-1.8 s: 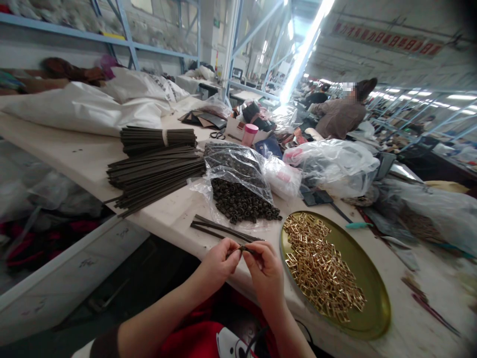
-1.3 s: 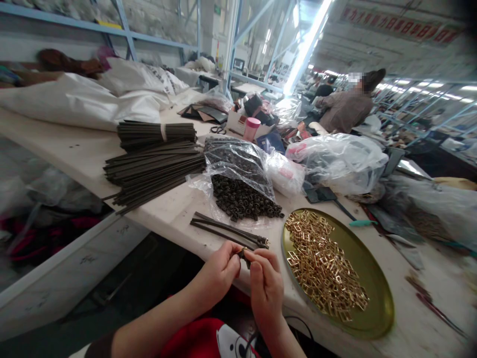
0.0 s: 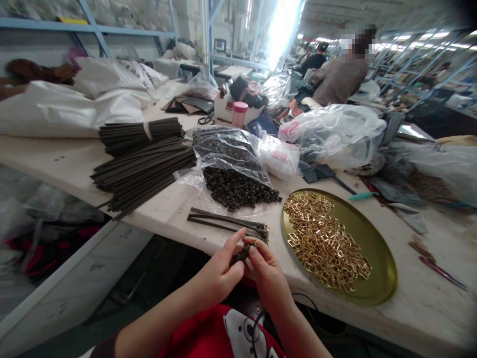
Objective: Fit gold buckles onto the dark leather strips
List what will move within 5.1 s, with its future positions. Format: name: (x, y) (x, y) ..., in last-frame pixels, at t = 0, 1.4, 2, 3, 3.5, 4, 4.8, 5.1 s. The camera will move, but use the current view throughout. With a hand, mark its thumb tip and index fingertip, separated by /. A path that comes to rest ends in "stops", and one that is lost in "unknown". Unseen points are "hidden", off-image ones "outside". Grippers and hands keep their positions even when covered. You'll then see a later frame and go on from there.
dark leather strip with gold buckle: (241, 255) (243, 254) (241, 255) (243, 271) (242, 269) (242, 269) (240, 277) (241, 273)
left hand: (242, 263)/(245, 231) (241, 261)/(247, 258) (241, 260)/(240, 256) (242, 281)/(243, 275) (240, 274)/(239, 287) (236, 271)/(236, 282) (239, 281)/(241, 290) (238, 278)/(233, 290)
right hand: (249, 249)/(243, 241) (250, 245)/(249, 238) (247, 250)/(246, 246) (249, 261)/(245, 271) (250, 265)/(240, 263) (257, 262)/(244, 256) (250, 275)/(247, 272) (253, 269)/(251, 267)

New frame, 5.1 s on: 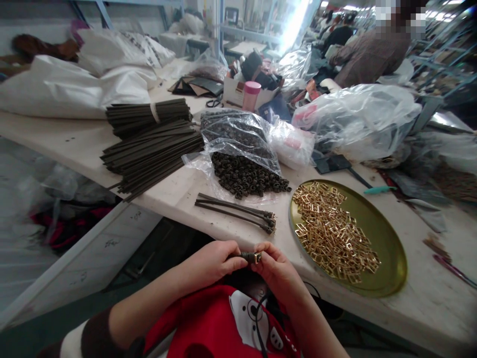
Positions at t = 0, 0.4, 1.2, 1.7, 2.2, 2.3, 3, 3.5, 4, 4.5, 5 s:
dark leather strip with gold buckle: (247, 258) (249, 256) (243, 260) (242, 262) (244, 258) (240, 236) (232, 221) (234, 210) (234, 206) stops
dark leather strip: hidden hidden hidden hidden hidden hidden hidden hidden (162, 161) (219, 255) (224, 259)
left hand: (245, 262)/(240, 272) (242, 257)/(241, 267) (235, 264)/(234, 273) (238, 272)/(237, 276) (242, 253)/(234, 263) (238, 235)/(233, 240) (176, 175)/(176, 176) (168, 174)/(167, 172) (159, 166)/(159, 165) (236, 241)/(230, 246) (250, 236)/(251, 235)
right hand: (261, 254)/(258, 252) (262, 253)/(260, 252) (249, 261)/(244, 257) (249, 269)/(242, 265) (251, 262)/(248, 258) (259, 247)/(257, 240) (255, 236)/(266, 214) (252, 222)/(262, 204) (256, 217)/(263, 201) (270, 212)/(271, 229) (262, 214)/(265, 229)

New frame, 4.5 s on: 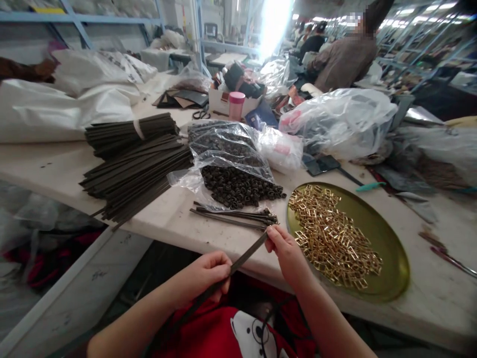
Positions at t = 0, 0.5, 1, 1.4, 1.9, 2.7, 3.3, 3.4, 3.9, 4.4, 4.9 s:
dark leather strip: (218, 284) (223, 287) (218, 303) (232, 252) (201, 260) (219, 293) outside outside outside (222, 284) (226, 256)
small dark leather loop: hidden hidden hidden hidden hidden (259, 232) (278, 309) (281, 322) (275, 278) (262, 236) (255, 222)
left hand: (234, 266)/(228, 272) (250, 257)/(250, 255) (248, 269)/(250, 266) (180, 263)/(175, 263) (224, 217)/(222, 218) (248, 255)/(256, 246) outside/(287, 342) outside (262, 331)/(262, 320) (255, 255)/(258, 252) (250, 233)/(250, 236)
right hand: (268, 227)/(271, 245) (259, 229)/(265, 245) (254, 235)/(259, 253) (301, 233)/(299, 248) (262, 212)/(261, 215) (260, 237)/(264, 240) (287, 324)/(274, 299) (292, 339)/(277, 312) (277, 285)/(272, 274) (263, 237)/(262, 235) (256, 223)/(254, 222)

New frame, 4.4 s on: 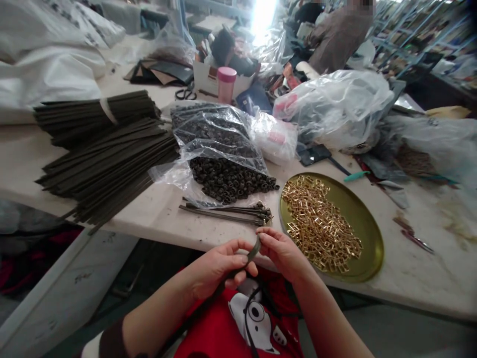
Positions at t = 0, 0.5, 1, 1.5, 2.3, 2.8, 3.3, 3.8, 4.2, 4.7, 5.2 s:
dark leather strip: (218, 290) (222, 260) (256, 248) (255, 237) (262, 237) (252, 249) (251, 235) (256, 234) (243, 235) (238, 238) (238, 238)
gold buckle: hidden hidden hidden hidden hidden hidden hidden (293, 203) (253, 240) (249, 244) (247, 247)
small dark leather loop: (258, 235) (250, 221) (265, 242) (263, 232) (265, 238) (249, 251) hidden hidden hidden hidden hidden
left hand: (253, 259)/(254, 254) (246, 235)/(246, 237) (250, 254)/(245, 261) (250, 241)/(249, 250) (261, 241)/(258, 252) (249, 252)/(251, 239) (251, 237)/(247, 252) (258, 239)/(253, 251) (254, 241)/(250, 245) (248, 245)/(246, 248) (247, 245)/(247, 249)
right hand: (259, 237)/(257, 234) (252, 223)/(250, 221) (267, 248)/(261, 232) (263, 237)/(256, 227) (260, 243)/(252, 237) (250, 252)/(248, 249) (298, 216)/(297, 217) (297, 208)/(294, 210) (254, 240)/(251, 239) (252, 248)/(247, 242) (250, 247)/(248, 247)

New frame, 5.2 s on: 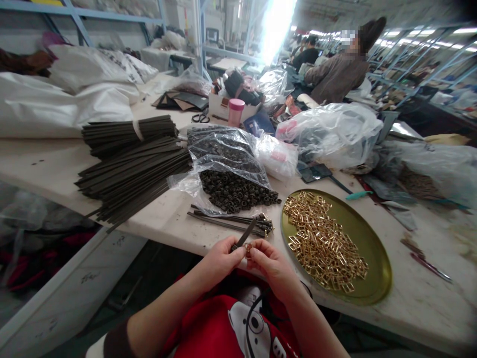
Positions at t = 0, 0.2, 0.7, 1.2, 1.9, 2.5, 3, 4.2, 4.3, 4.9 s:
dark leather strip: (240, 242) (240, 243) (242, 239) (247, 246) (237, 260) (239, 261) (239, 261) (233, 268) stops
gold buckle: (248, 250) (248, 252) (247, 247) (267, 242) (245, 261) (240, 264) (240, 262) (237, 265) stops
left hand: (248, 248)/(248, 253) (249, 249)/(247, 255) (243, 243)/(244, 253) (243, 253)/(250, 253) (234, 263)/(233, 273) (239, 265)/(238, 272) (240, 264)/(242, 270) (238, 274)/(239, 273) (238, 274)/(239, 273) (237, 269)/(237, 273)
right hand: (250, 249)/(249, 251) (251, 252)/(250, 252) (251, 253)/(251, 249) (270, 244)/(265, 235) (243, 263)/(240, 254) (241, 268)/(239, 253) (241, 266)/(237, 257) (241, 264)/(239, 263) stops

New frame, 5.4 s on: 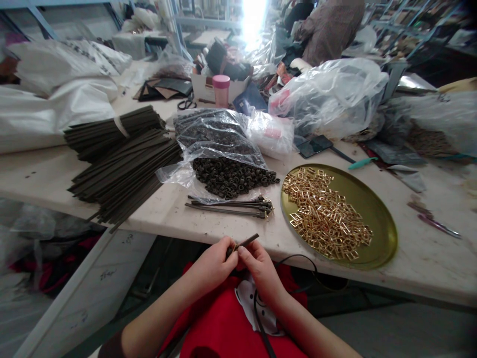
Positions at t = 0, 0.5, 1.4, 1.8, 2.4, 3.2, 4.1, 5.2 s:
dark leather strip: (233, 250) (234, 252) (235, 249) (237, 249) (242, 246) (240, 246) (231, 249) (232, 248)
right hand: (240, 248)/(238, 247) (242, 248)/(242, 248) (239, 255)/(240, 249) (239, 254)/(241, 248) (241, 254)/(244, 247) (250, 242)/(246, 245) (242, 252)/(242, 251) (244, 242)/(246, 248)

